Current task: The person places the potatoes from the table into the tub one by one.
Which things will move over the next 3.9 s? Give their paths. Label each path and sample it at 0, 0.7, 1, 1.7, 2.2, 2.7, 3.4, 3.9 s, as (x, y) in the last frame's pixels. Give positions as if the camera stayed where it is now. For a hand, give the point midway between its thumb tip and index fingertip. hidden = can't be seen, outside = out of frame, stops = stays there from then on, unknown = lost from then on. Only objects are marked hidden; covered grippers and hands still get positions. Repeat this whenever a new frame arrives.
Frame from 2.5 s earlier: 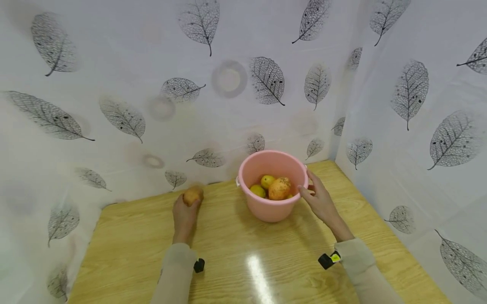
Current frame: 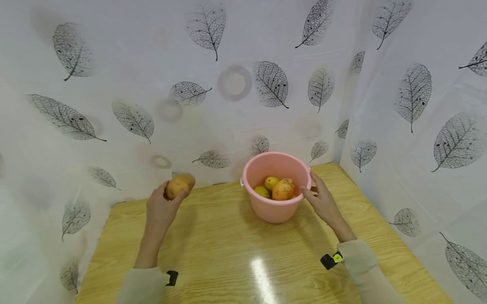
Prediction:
yellow-brown potato: (180, 186) (183, 184) (191, 181) (218, 174) (242, 169) (260, 170) (261, 173) (264, 189)
left hand: (176, 186) (179, 184) (187, 181) (218, 174) (241, 169) (262, 171) (260, 171) (254, 173)

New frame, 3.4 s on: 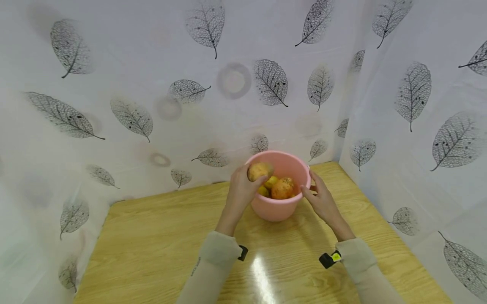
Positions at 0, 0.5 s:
yellow-brown potato: (260, 171) (263, 188)

